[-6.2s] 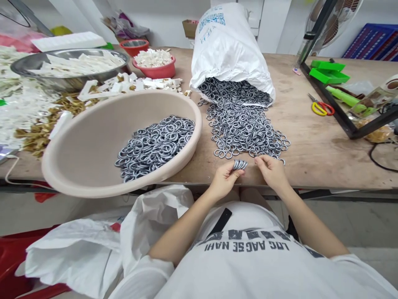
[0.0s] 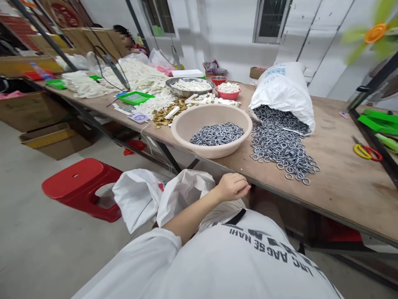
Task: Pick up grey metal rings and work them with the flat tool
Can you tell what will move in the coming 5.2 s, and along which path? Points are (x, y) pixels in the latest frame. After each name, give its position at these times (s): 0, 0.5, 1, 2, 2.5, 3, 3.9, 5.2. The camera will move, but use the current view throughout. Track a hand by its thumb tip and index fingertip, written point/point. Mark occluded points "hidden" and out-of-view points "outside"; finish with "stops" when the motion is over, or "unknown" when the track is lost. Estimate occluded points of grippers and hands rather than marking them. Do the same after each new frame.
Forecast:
flat blade tool with pale handle: hidden hidden (368, 264) (282, 165) (280, 170) (279, 171) (288, 166) (280, 168)
stack of grey metal rings: hidden hidden hidden (279, 163) (278, 166) (277, 166) (270, 160) (274, 163)
left hand: (248, 188)/(246, 188) (252, 169)/(256, 166) (256, 158)/(255, 158) (278, 167)/(276, 170) (279, 169)/(276, 173) (279, 169)/(276, 174) (276, 165)/(276, 166) (278, 168)/(275, 172)

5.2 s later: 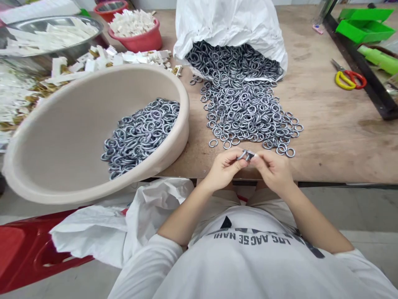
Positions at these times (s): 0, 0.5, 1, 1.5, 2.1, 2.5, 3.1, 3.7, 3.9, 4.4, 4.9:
flat blade tool with pale handle: (254, 156) (253, 138) (256, 140) (258, 146) (261, 145) (250, 158) (263, 145) (251, 151) (251, 161) (259, 157) (248, 167)
stack of grey metal rings: (243, 155) (225, 144) (225, 145) (234, 150) (240, 154) (239, 154) (245, 160) (227, 154) (231, 159) (235, 161) (231, 160)
grey metal ring: hidden hidden (243, 144) (248, 154) (248, 154) (247, 155) (250, 159) hidden hidden hidden hidden
grey metal ring: hidden hidden hidden hidden hidden hidden (265, 155) (237, 161) (239, 163) (246, 160) (242, 160)
left hand: (250, 165)/(248, 168) (231, 145)/(234, 155) (234, 146)/(239, 145) (251, 163)/(246, 152) (250, 161)/(245, 164) (248, 163)/(246, 163) (252, 169)/(246, 170) (237, 165)/(234, 157) (240, 163)/(240, 167) (249, 171)/(245, 164) (242, 167)/(240, 164)
right hand: (255, 157)/(253, 161) (255, 142)/(256, 138) (250, 143)/(253, 143) (249, 144)/(252, 157) (251, 145)/(250, 150) (251, 160)/(253, 167) (259, 148)/(261, 157) (240, 152)/(242, 161) (240, 165)/(238, 158) (246, 159)/(245, 156) (249, 171)/(249, 175)

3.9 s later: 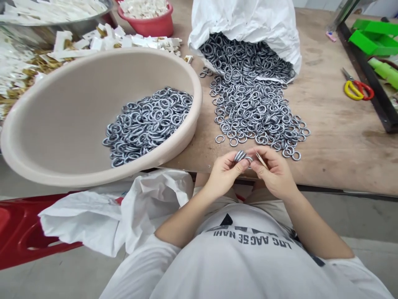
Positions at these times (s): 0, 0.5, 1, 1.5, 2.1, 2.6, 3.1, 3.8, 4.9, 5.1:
flat blade tool with pale handle: (261, 159) (269, 156) (256, 166) (277, 151) (270, 155) (263, 156) (263, 161) (297, 148) (290, 145) (296, 147)
grey metal ring: (249, 160) (255, 158) (250, 158) (243, 152) hidden hidden hidden hidden hidden hidden
grey metal ring: hidden hidden (270, 153) (269, 153) (260, 163) (253, 163) (254, 162) (247, 156) hidden hidden
left hand: (249, 161)/(248, 165) (257, 170)/(253, 163) (250, 165)/(247, 162) (242, 159)/(243, 159) (254, 170)/(251, 155) (257, 172)/(249, 170) (254, 169)/(248, 168) (245, 162)/(243, 163) (249, 157)/(245, 157) (254, 160)/(253, 153)
right hand: (250, 162)/(248, 156) (257, 157)/(254, 154) (257, 169)/(256, 174) (267, 153)/(272, 153) (260, 155)/(260, 161) (258, 158)/(257, 167) (262, 163)/(260, 167) (286, 148)/(288, 150) (285, 144)/(287, 146) (281, 144)/(281, 147)

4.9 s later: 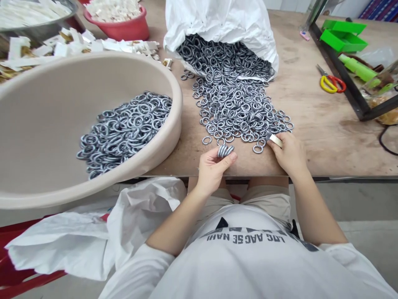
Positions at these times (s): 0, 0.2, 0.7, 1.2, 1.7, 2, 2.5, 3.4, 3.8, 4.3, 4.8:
flat blade tool with pale handle: (275, 140) (280, 141) (250, 153) (257, 149) (243, 162) (255, 148) (264, 150) (252, 153) (243, 161) (242, 163) (259, 143)
stack of grey metal rings: (225, 151) (229, 150) (232, 157) (230, 156) (232, 157) (233, 159) (230, 153) (232, 156) (229, 154) (230, 155) (224, 153)
grey metal ring: hidden hidden hidden hidden (256, 149) (254, 150) (252, 153) (240, 160) (237, 155) hidden hidden
left hand: (236, 155)/(232, 156) (240, 158)/(239, 151) (245, 168)/(239, 166) (240, 164)/(237, 163) (241, 165)/(238, 164) (241, 167)/(238, 166) (241, 160)/(237, 155) (240, 165)/(239, 165) (238, 160)/(236, 160) (238, 160)/(237, 157) (231, 159)/(231, 157)
right hand: (270, 140)/(273, 141) (265, 139)/(266, 143) (241, 154)/(244, 154) (248, 151)/(247, 153) (242, 166)/(247, 174) (254, 152)/(257, 160) (255, 150)/(256, 155) (242, 155)/(244, 158) (243, 166)/(242, 167) (243, 167)/(241, 169) (257, 147)/(257, 149)

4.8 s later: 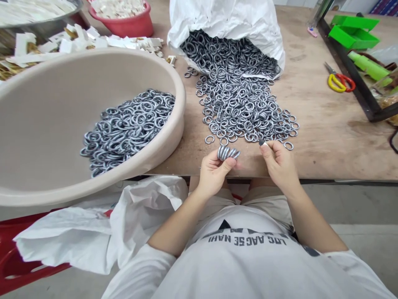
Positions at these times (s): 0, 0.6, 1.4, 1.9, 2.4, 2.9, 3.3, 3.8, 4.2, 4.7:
flat blade tool with pale handle: (263, 144) (261, 156) (261, 154) (259, 155) (259, 155) (257, 154) (258, 154) (256, 154) stops
stack of grey metal rings: (228, 154) (231, 153) (236, 152) (236, 153) (234, 156) (237, 159) stops
left hand: (234, 160)/(234, 157) (243, 159)/(241, 157) (250, 173)/(244, 157) (249, 172)/(244, 159) (247, 168)/(244, 157) (248, 168)/(245, 162) (249, 168)/(245, 162) (249, 169)/(247, 163) (249, 169)/(246, 165) (250, 171)/(246, 168)
right hand: (262, 147)/(261, 149) (250, 158)/(250, 157) (251, 154)/(246, 164) (249, 158)/(245, 166) (247, 157)/(249, 164) (246, 157)/(250, 155) (249, 155)/(251, 155) (247, 158)/(250, 154) stops

